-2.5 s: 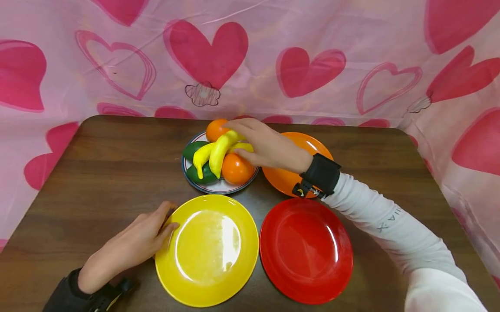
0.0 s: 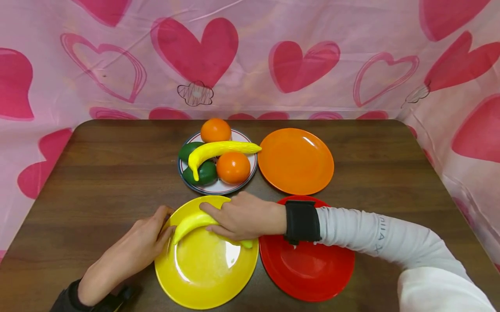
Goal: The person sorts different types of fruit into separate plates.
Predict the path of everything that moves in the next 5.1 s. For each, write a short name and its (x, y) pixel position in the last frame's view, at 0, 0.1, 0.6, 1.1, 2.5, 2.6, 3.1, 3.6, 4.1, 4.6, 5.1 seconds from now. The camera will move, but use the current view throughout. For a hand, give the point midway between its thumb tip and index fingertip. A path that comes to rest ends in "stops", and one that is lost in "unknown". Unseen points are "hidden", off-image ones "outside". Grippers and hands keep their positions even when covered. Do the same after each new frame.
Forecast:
long yellow banana: (221, 147) (221, 147) (221, 147) (238, 145) (239, 146) (241, 145) (236, 139) (213, 217) (204, 246) (208, 246) (212, 244)
right hand: (202, 222) (202, 222) (199, 222) (205, 169) (241, 147) (242, 145) (232, 142) (213, 221) (204, 253) (207, 251) (217, 241)

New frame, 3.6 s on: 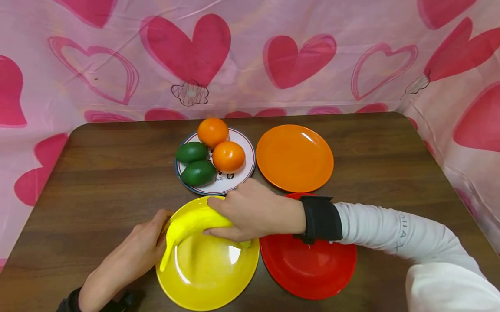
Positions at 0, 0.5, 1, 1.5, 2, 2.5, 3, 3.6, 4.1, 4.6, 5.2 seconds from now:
long yellow banana: (211, 218) (203, 247) (207, 247) (211, 245) stops
green avocado: (198, 173) (198, 173) (198, 173) (198, 173) (198, 173) (198, 173) (198, 173) (203, 173) (210, 177) (211, 179) (244, 187)
left hand: (171, 229) (172, 229) (172, 229) (171, 229) (171, 229) (172, 226) (180, 183) (203, 172) (212, 177) (213, 177) (247, 188)
right hand: (211, 222) (202, 255) (206, 253) (215, 242) (291, 203) (329, 212) (328, 217) stops

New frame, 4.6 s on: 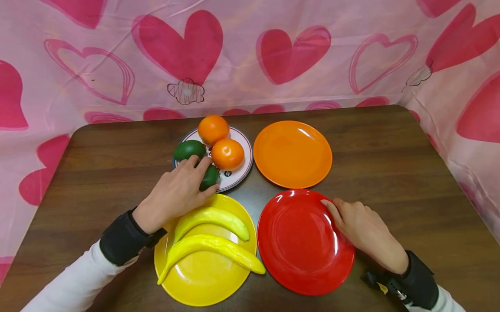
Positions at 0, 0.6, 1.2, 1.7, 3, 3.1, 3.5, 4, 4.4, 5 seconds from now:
green avocado: (207, 177) (238, 184) (295, 210) (310, 222) (291, 238) stops
green avocado: (190, 151) (190, 151) (190, 151) (190, 151) (190, 151) (191, 151) (193, 151) (196, 152) (192, 150) (218, 151)
left hand: (209, 175) (243, 185) (297, 216) (310, 230) (230, 168) (214, 154) (195, 151) (198, 153) (195, 150) (225, 151)

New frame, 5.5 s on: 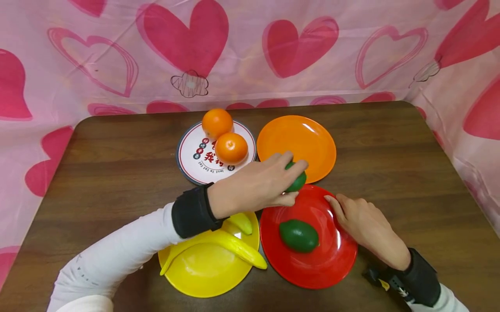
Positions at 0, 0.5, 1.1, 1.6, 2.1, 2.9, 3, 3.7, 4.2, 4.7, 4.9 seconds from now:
green avocado: (293, 179) (313, 202) (312, 207) (310, 204) (307, 202) stops
orange: (231, 148) (231, 148) (231, 148) (231, 148) (231, 148) (231, 148) (232, 149) (235, 151) (236, 150) (237, 145) (241, 140)
left hand: (297, 184) (317, 209) (319, 214) (316, 205) (306, 201) (274, 159) (261, 144) (245, 146) (243, 150) (243, 146) (247, 140)
right hand: (328, 209) (331, 209) (331, 209) (330, 210) (334, 189) (323, 140) stops

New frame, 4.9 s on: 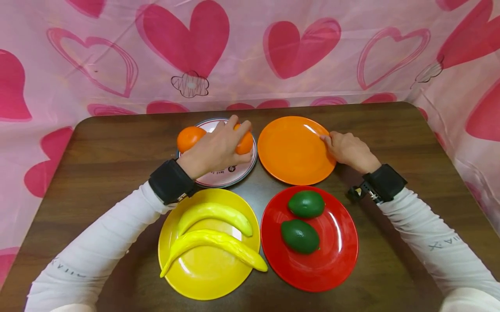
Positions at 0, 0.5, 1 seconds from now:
orange: (241, 141) (266, 129) (294, 137)
left hand: (247, 142) (274, 131) (302, 137)

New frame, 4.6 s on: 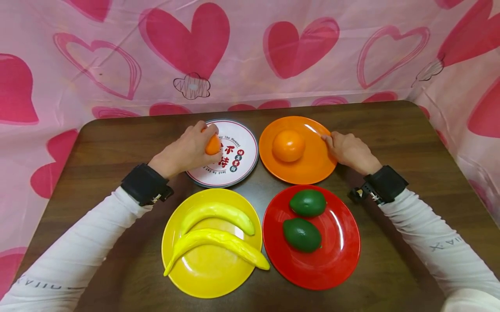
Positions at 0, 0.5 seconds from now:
orange: (208, 142) (230, 130)
left hand: (214, 145) (238, 131)

